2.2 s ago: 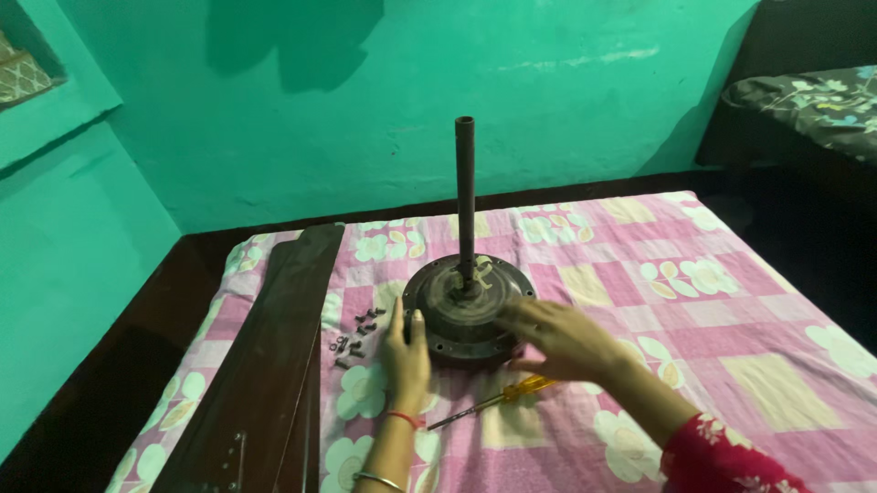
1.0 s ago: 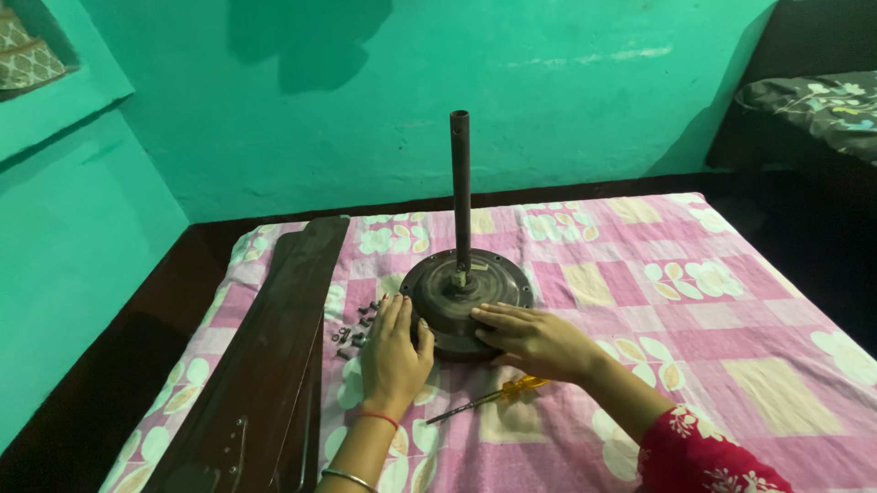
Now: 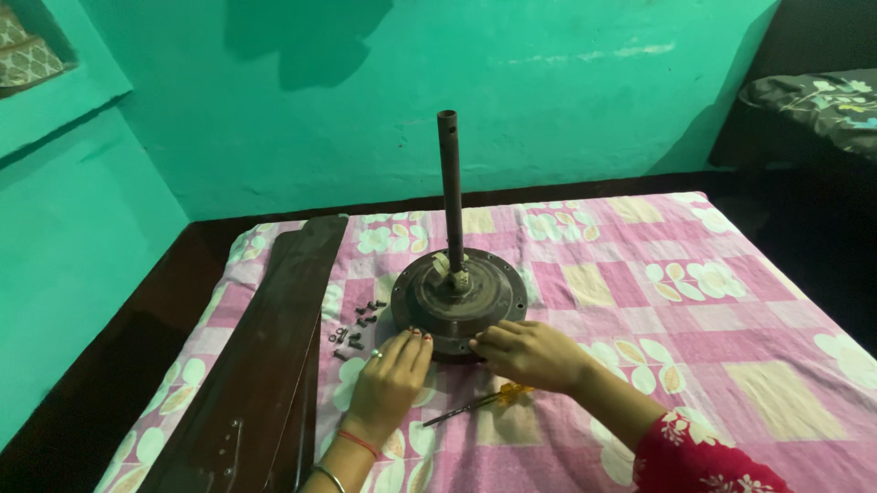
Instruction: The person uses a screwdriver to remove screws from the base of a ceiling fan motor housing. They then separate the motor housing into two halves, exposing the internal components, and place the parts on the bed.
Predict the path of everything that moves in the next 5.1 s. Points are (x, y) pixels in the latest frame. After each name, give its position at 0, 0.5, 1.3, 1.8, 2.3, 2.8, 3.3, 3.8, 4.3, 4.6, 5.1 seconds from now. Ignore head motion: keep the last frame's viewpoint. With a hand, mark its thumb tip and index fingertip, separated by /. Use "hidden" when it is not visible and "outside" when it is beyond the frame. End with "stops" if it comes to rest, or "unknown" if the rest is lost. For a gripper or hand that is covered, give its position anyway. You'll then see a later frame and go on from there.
yellow-handled screwdriver: (496, 396) (496, 396) (496, 396) (496, 396) (496, 396) (496, 396) (569, 363) (515, 309) (517, 332) stops
left hand: (415, 359)/(423, 336) (411, 356)/(420, 331) (417, 361)/(434, 332) (405, 357)/(414, 334) (409, 358)/(421, 334) (428, 369)/(429, 340) (435, 341)/(427, 341) (449, 286)/(446, 267) (453, 291)/(444, 257) stops
right hand: (485, 363)/(474, 341) (494, 365)/(482, 343) (503, 360)/(504, 336) (500, 359)/(489, 338) (497, 363)/(485, 335) (506, 355)/(504, 336) (591, 368)/(590, 351) (526, 332)/(523, 302) (541, 360)/(533, 334) (537, 362)/(530, 340) (541, 361)/(530, 342)

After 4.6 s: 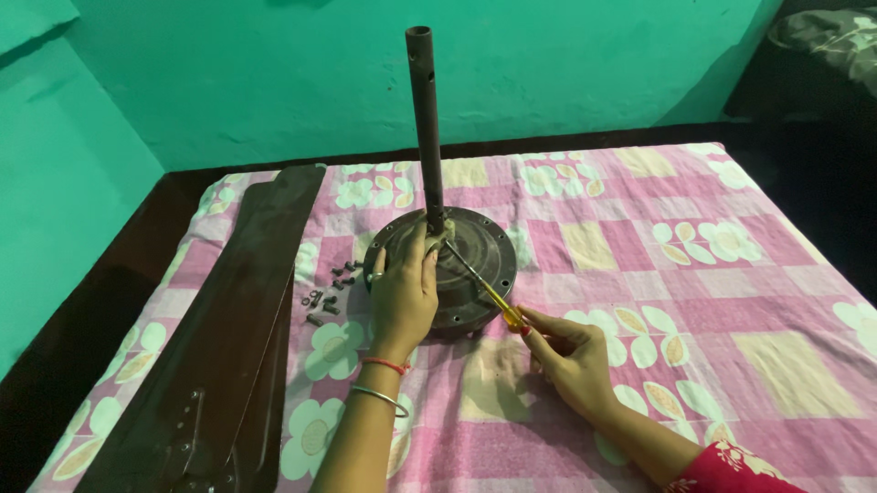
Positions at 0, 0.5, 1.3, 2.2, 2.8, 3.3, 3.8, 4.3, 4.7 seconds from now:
left hand: (433, 254)/(424, 217) (436, 256)/(426, 218) (434, 256)/(425, 220) (438, 258)/(432, 230) stops
right hand: (527, 332)/(520, 308) (532, 331)/(520, 310) (536, 323)/(520, 307) (528, 330)/(521, 306) (545, 324)/(524, 306) (541, 325)/(522, 307) (528, 332)/(522, 310) (544, 327)/(528, 318) (534, 327)/(520, 311)

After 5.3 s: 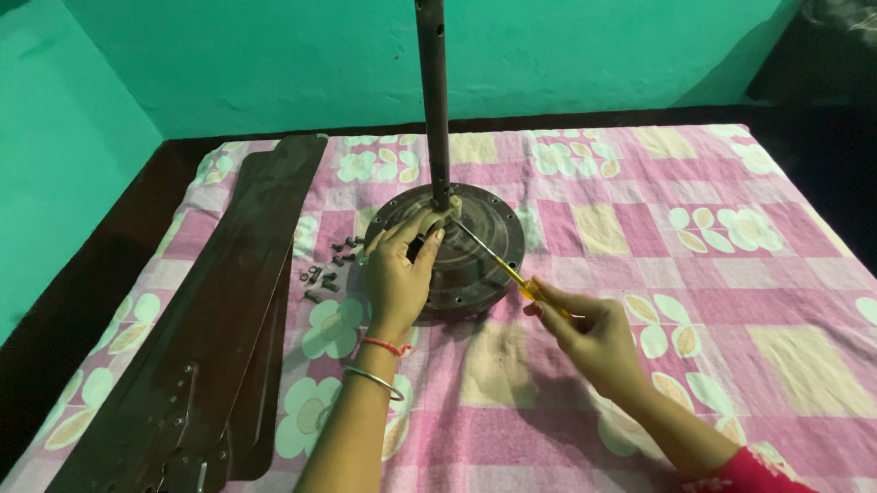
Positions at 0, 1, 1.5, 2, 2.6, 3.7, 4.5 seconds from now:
right hand: (540, 310)/(531, 284) (554, 318)/(542, 283) (552, 303)/(530, 298) (545, 310)/(544, 278) (554, 306)/(535, 295) (557, 296)/(531, 301) (547, 313)/(549, 285)

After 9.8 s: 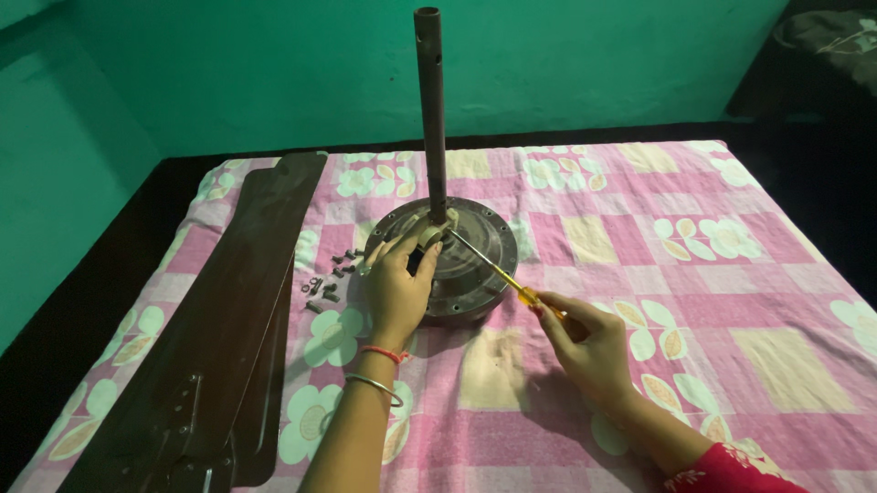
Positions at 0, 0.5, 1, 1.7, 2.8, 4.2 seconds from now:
right hand: (544, 314)/(540, 296) (538, 311)/(534, 295) (538, 312)/(530, 309) (535, 320)/(540, 299) (540, 312)/(527, 327) (538, 314)/(526, 302)

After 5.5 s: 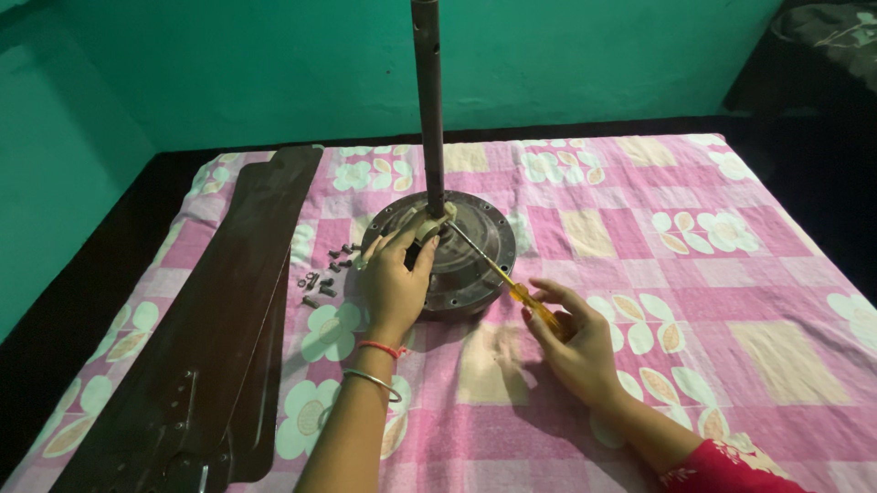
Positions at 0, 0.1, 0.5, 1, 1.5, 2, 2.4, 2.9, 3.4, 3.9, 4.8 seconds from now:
yellow-handled screwdriver: (511, 285) (514, 286) (535, 329) stops
small cream plastic connector bracket: (438, 220) (439, 220) (440, 219) (442, 222) (440, 220) (439, 223) (435, 227) (326, 285) (321, 322) hidden hidden
left hand: (434, 240)/(428, 217) (435, 240)/(431, 223) (436, 240)/(432, 218) (439, 230)/(435, 217) (439, 230)/(429, 213) (436, 232)/(428, 212) (420, 234)/(419, 222) (323, 283)/(329, 262) (308, 321)/(310, 307) (294, 303)/(301, 278) (330, 259)/(320, 236)
right hand: (529, 316)/(530, 284) (534, 315)/(531, 283) (560, 315)/(541, 296) (493, 245)/(490, 234) (455, 233)/(458, 221) (461, 238)/(466, 224) (457, 239)/(462, 222) (400, 286)/(398, 272) (372, 294)/(369, 280) (326, 316)/(333, 306) (332, 301)/(328, 295)

